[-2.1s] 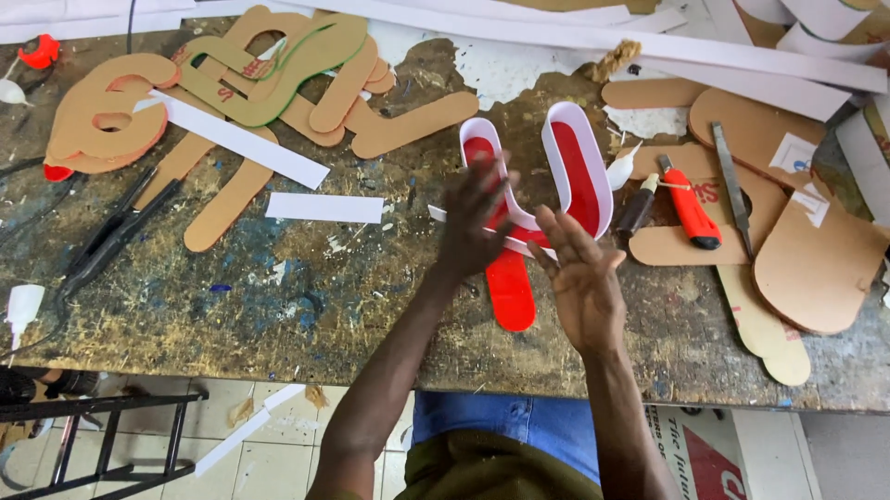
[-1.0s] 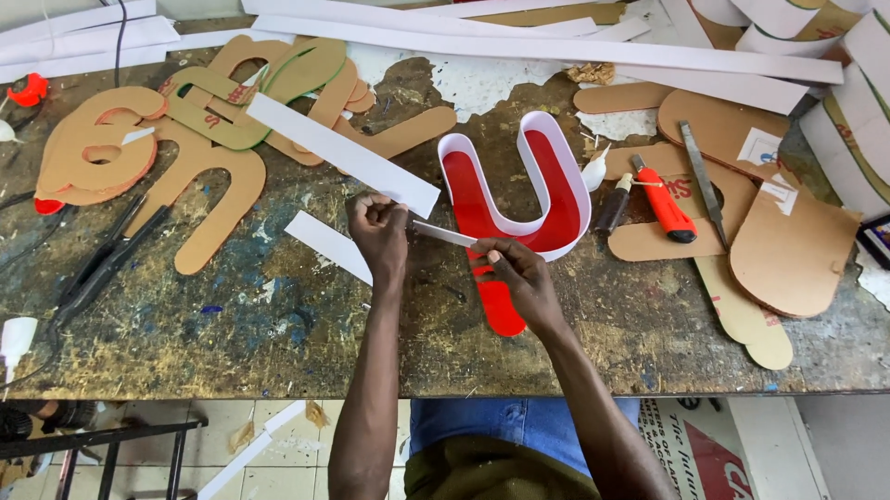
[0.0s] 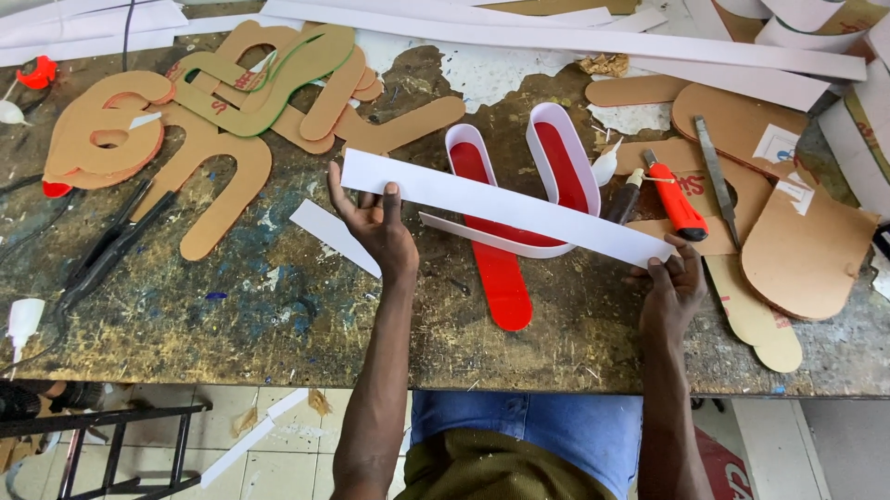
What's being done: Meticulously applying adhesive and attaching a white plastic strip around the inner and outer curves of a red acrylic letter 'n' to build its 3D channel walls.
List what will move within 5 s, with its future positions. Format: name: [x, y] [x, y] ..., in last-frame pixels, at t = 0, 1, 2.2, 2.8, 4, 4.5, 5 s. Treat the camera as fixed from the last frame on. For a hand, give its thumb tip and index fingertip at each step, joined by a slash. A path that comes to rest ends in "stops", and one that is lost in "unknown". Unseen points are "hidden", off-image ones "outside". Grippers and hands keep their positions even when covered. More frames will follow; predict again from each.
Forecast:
long white plastic strip: [508, 207] [508, 210] [517, 237] [520, 239] [476, 301] [469, 317] [514, 318]
left hand: [392, 183]/[327, 166] [390, 199]/[336, 191] [353, 215]/[388, 200] [357, 213]/[402, 207] [395, 180]/[381, 173] [426, 180]/[426, 167] [416, 221]/[412, 232]
right hand: [655, 261]/[669, 235] [666, 256]/[673, 235] [676, 265]/[679, 243] [698, 256]/[675, 244] [652, 323]/[628, 317] [606, 301]/[588, 297] [672, 267]/[654, 264]

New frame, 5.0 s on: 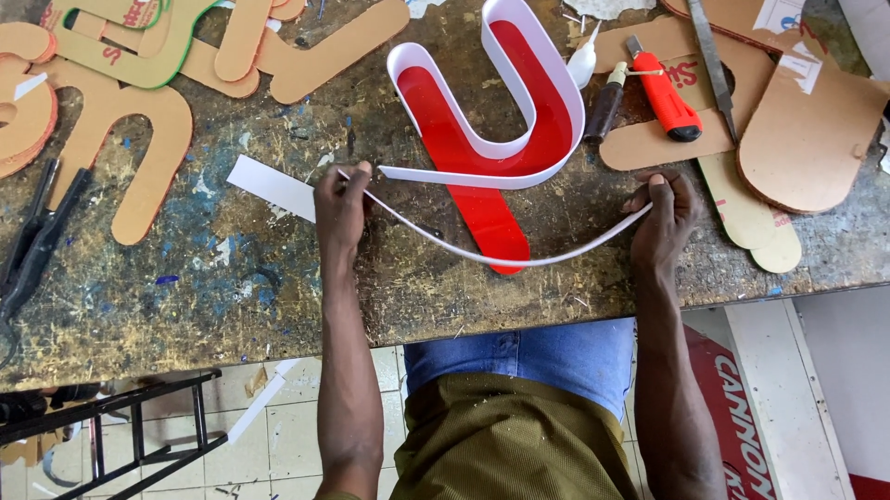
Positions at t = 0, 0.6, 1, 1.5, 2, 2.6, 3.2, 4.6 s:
red acrylic letter with white walls: [484, 161] [484, 161] [484, 161] [484, 161] [484, 161] [484, 161] [462, 123] [517, 133]
long white plastic strip: [487, 260] [486, 256] [477, 238] [463, 235] [467, 234] [434, 217] [489, 220] [489, 220]
orange utility knife: [663, 94] [663, 94] [663, 94] [663, 94] [663, 94] [663, 94] [663, 94] [541, 191]
left hand: [364, 164]/[364, 178] [407, 131]/[399, 119] [393, 111]/[382, 103] [387, 110]/[378, 99] [391, 116]/[382, 100] [357, 114]/[322, 95] [410, 122]/[399, 88] [513, 156]/[510, 147]
right hand: [658, 177]/[638, 176] [645, 180]/[625, 177] [627, 179]/[613, 179] [616, 179]/[606, 159] [627, 177]/[611, 168] [558, 241]/[555, 220] [517, 157]/[520, 126] [543, 224]/[545, 175]

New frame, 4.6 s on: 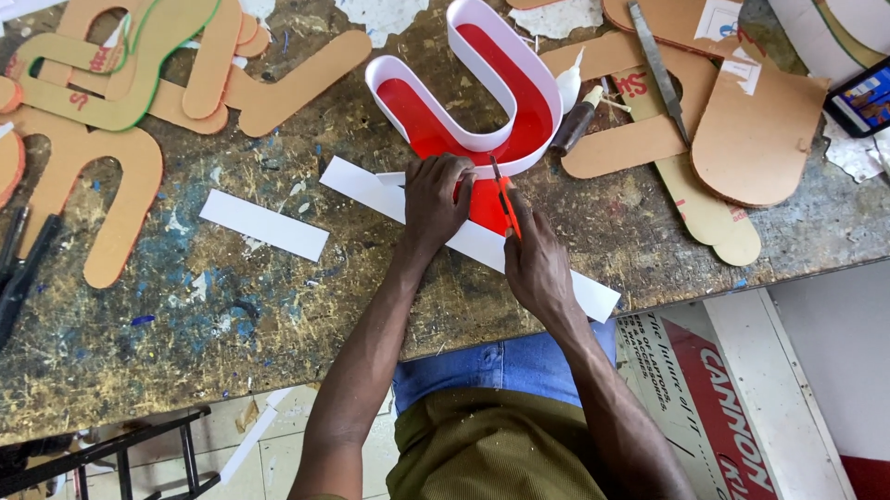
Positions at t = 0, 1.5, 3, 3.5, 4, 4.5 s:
red acrylic letter with white walls: [473, 154] [464, 150] [469, 162] [469, 162] [469, 162] [455, 149]
long white plastic strip: [470, 239] [470, 239] [472, 242] [480, 249] [520, 250] [491, 234]
orange utility knife: [506, 206] [500, 204] [608, 153] stops
white plastic strip offcut: [396, 178] [400, 174] [541, 10] stops
left hand: [478, 173]/[474, 165] [462, 172]/[469, 168] [377, 191]/[350, 158] [361, 168]/[338, 153] [424, 162]/[379, 124] [408, 143]/[365, 115]
right hand: [512, 236]/[509, 189] [491, 237]/[491, 193] [552, 220]/[560, 195] [513, 271]/[505, 249] [559, 282]/[541, 247] [509, 253]/[490, 227]

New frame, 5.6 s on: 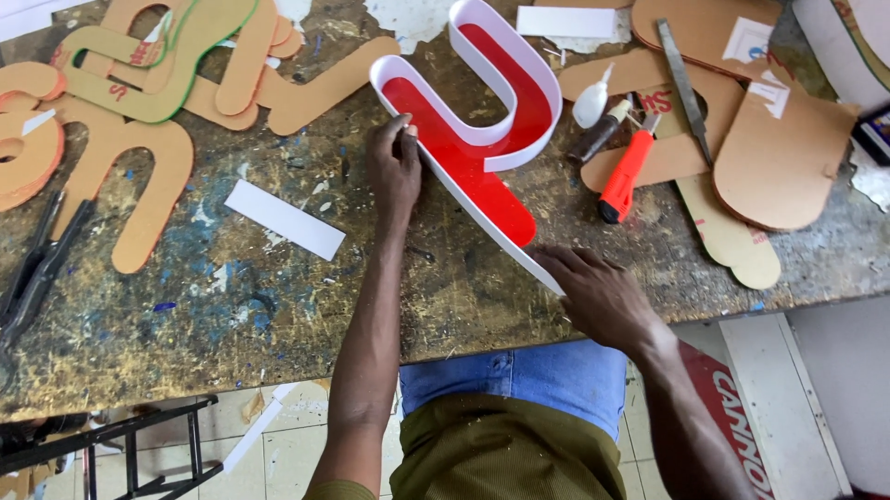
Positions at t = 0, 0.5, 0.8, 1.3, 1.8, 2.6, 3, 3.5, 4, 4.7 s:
long white plastic strip: [512, 250] [535, 237] [516, 253] [520, 257] [503, 260] [502, 256] [504, 257] [499, 263] [473, 232] [448, 182]
left hand: [411, 128]/[410, 114] [414, 127]/[412, 115] [412, 128]/[413, 114] [408, 129]/[410, 114] [410, 128]/[410, 115] [411, 129]/[411, 113] [406, 129]/[409, 112] [399, 132]/[389, 112] [335, 137]/[316, 126] [260, 158]/[267, 137]
right hand: [567, 303]/[534, 258] [638, 247]/[619, 246] [597, 243]/[584, 232] [567, 221]/[577, 187] [549, 223]/[537, 187] [548, 214]/[527, 192] [547, 215]/[532, 191] [547, 218]/[568, 170] [557, 231]/[600, 178] [593, 208]/[587, 185]

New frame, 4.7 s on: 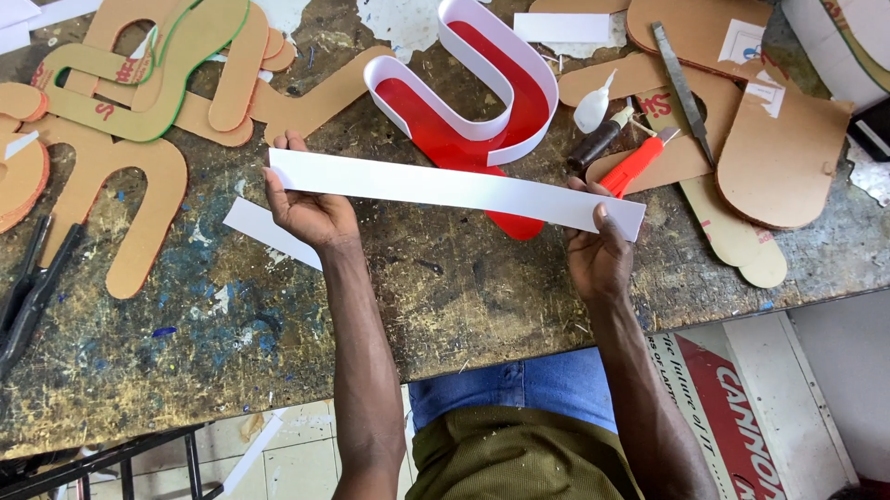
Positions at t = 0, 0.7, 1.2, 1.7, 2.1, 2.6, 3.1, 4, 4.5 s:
long white plastic strip: [456, 189] [456, 211] [457, 217] [468, 183] [482, 167] [438, 165] [459, 172] [587, 197] [578, 196]
left hand: [263, 171]/[268, 149] [247, 192]/[267, 170] [259, 185]/[273, 150] [318, 167]/[356, 128] [522, 191]/[508, 175] [388, 156]/[422, 139] [497, 174]/[500, 149] [720, 212]/[710, 205] [697, 198]/[691, 210]
right hand: [604, 210]/[595, 186] [600, 228]/[600, 177] [590, 230]/[612, 183] [587, 218]/[614, 178] [595, 217]/[611, 176] [593, 218]/[586, 195] [611, 219]/[613, 201] outside outside

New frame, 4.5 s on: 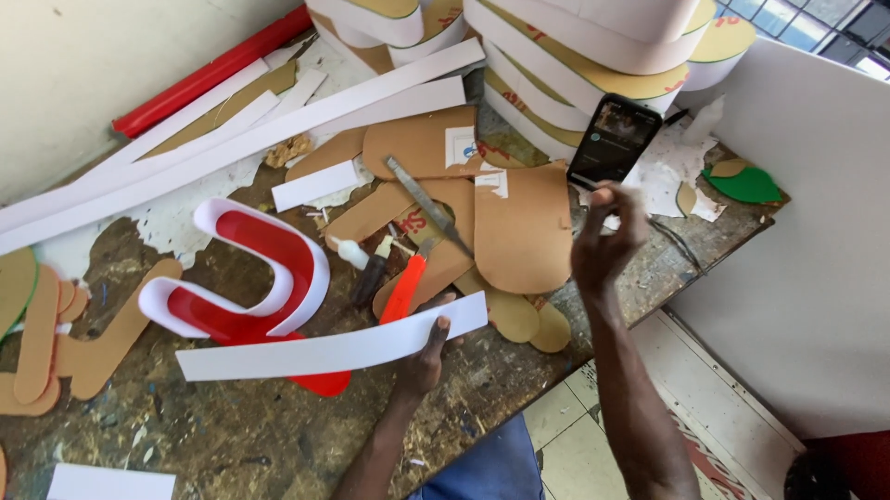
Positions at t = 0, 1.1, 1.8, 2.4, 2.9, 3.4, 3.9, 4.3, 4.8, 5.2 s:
red acrylic letter with white walls: [253, 321] [253, 321] [253, 321] [252, 319] [246, 323] [238, 329] [236, 329] [233, 332] [234, 330] [222, 346]
long white plastic strip: [338, 351] [227, 385] [212, 362] [174, 421] [139, 433] [140, 433] [141, 445] [146, 415] [136, 424] [133, 424]
left hand: [445, 307]/[459, 310] [304, 360]/[322, 361] [178, 379]/[152, 379] [311, 387]/[301, 378] [269, 373]/[259, 359] [274, 378]/[270, 379] [288, 387]/[285, 390] [284, 366]/[278, 362] [272, 372]/[259, 354] [270, 371]/[252, 360]
right hand: [603, 188]/[597, 186] [363, 347]/[361, 340] [342, 356]/[339, 346] [328, 388]/[318, 377] [328, 376]/[322, 372] [314, 385]/[310, 375] [315, 385]/[312, 374] [315, 391]/[306, 381] [317, 392]/[307, 378] [301, 422]/[287, 410]

